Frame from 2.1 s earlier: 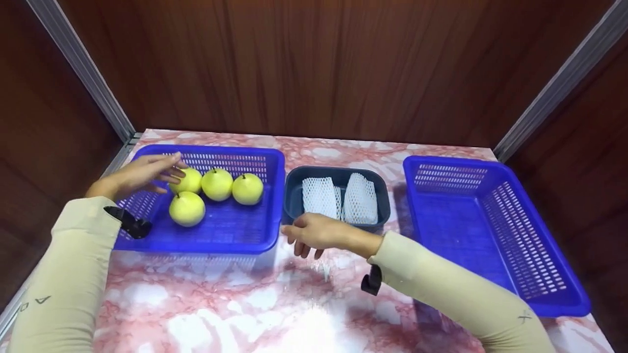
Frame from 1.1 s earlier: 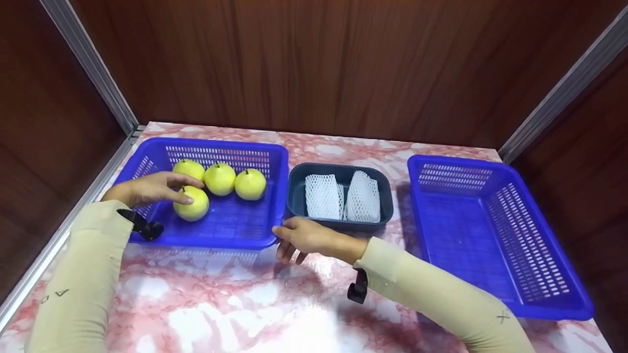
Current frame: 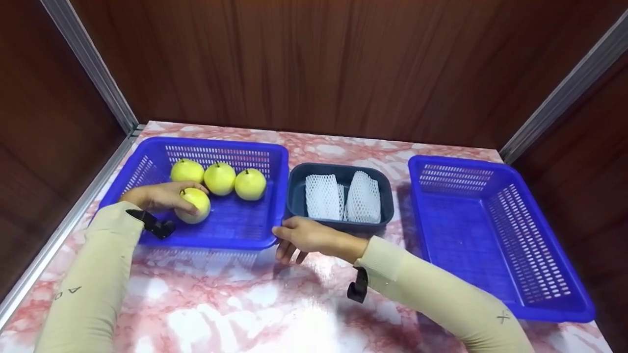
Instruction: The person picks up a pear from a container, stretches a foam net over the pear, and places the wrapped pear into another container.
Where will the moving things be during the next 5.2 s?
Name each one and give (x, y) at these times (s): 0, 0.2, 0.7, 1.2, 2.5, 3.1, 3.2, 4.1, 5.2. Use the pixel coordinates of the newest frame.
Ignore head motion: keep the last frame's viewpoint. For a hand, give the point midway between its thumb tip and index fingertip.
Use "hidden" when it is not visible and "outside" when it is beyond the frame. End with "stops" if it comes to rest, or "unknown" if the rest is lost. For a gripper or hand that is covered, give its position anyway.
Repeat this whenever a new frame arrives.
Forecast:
yellow pear: (192, 206) (192, 206) (191, 205) (189, 201) (208, 181) (254, 208) (268, 220) (310, 249) (329, 267)
left hand: (208, 202) (207, 201) (207, 201) (205, 196) (223, 172) (265, 199) (279, 210) (324, 241) (332, 260)
right hand: (279, 235) (279, 235) (278, 235) (279, 235) (319, 209) (321, 220) (321, 222) (319, 242) (334, 264)

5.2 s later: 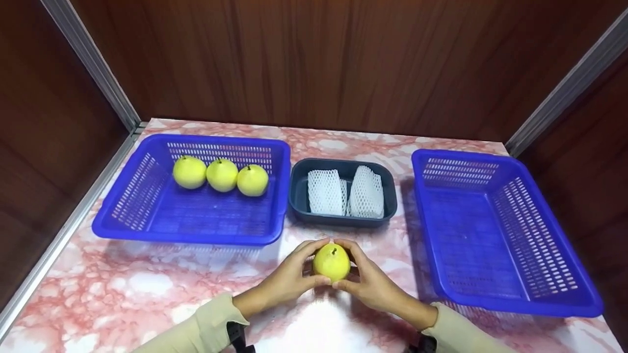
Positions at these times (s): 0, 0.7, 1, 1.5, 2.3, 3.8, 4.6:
left hand: (335, 256) (337, 253) (337, 249) (337, 249) (336, 248) (338, 248) (314, 217)
right hand: (337, 260) (340, 257) (340, 253) (340, 254) (351, 249) (378, 199) (377, 204)

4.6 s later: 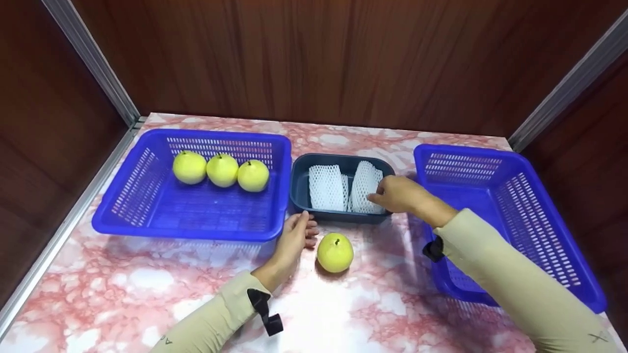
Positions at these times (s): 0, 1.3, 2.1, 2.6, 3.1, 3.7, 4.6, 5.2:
white foam net: (367, 186) (367, 186) (368, 183) (370, 182) (373, 182) (372, 183) (355, 203) (348, 214)
left hand: (316, 212) (318, 208) (318, 208) (318, 209) (319, 213) (333, 213) (332, 176) (327, 183)
right hand: (379, 200) (383, 197) (389, 187) (393, 188) (397, 191) (401, 194) (386, 224) (373, 240)

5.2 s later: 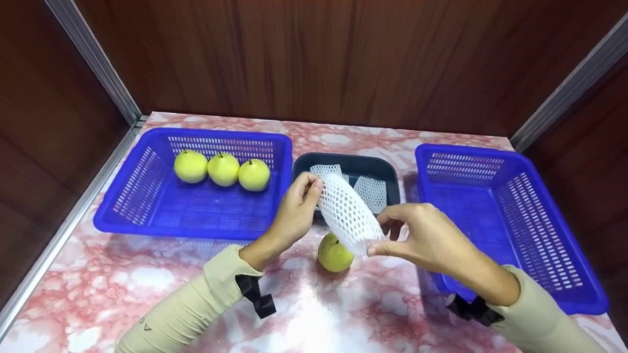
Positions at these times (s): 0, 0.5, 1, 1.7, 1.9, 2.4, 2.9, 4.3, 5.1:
white foam net: (349, 214) (358, 231) (352, 235) (335, 235) (344, 230) (347, 238) (344, 250) (338, 250) (339, 246)
left hand: (328, 182) (341, 194) (343, 198) (341, 201) (341, 203) (331, 213) (327, 225) (324, 232) (325, 232)
right hand: (374, 239) (380, 189) (367, 188) (370, 207) (376, 204) (365, 221) (359, 234) stops

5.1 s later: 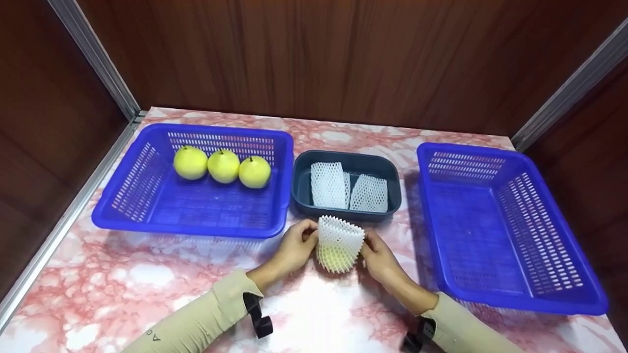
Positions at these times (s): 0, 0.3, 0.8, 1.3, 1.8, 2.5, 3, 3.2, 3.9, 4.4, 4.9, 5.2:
yellow pear: (337, 253) (337, 253) (337, 252) (336, 250) (337, 251) (337, 251) (337, 249) (337, 245) (339, 230) (337, 224) (342, 215) (345, 212)
white foam net: (339, 244) (339, 244) (337, 243) (336, 243) (337, 247) (337, 248) (337, 247) (337, 242) (339, 230) (336, 225) (342, 217) (345, 213)
left hand: (326, 230) (324, 229) (335, 237) (341, 246) (338, 248) (339, 245) (339, 243) (340, 238) (337, 225) (333, 218) (338, 210) (336, 205)
right hand: (361, 236) (363, 233) (352, 238) (346, 243) (346, 247) (346, 245) (348, 244) (350, 240) (354, 232) (350, 229) (361, 212) (365, 210)

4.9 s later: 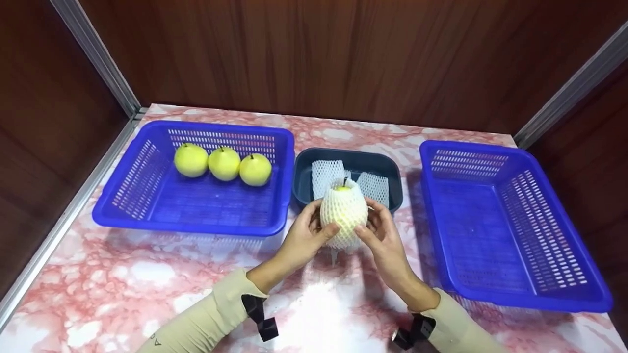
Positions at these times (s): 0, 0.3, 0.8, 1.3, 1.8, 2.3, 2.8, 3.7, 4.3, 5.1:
yellow pear: (343, 213) (347, 210) (354, 207) (352, 208) (351, 207) (354, 211) (355, 216) (363, 225) (430, 187) (479, 141)
white foam net: (343, 215) (347, 211) (354, 209) (352, 209) (351, 206) (355, 209) (355, 214) (365, 223) (433, 183) (480, 139)
left hand: (339, 208) (338, 202) (342, 207) (335, 204) (339, 205) (345, 209) (344, 214) (340, 208) (359, 211) (429, 242)
right hand: (363, 209) (367, 207) (374, 207) (379, 204) (369, 204) (364, 204) (361, 212) (375, 216) (440, 178) (486, 134)

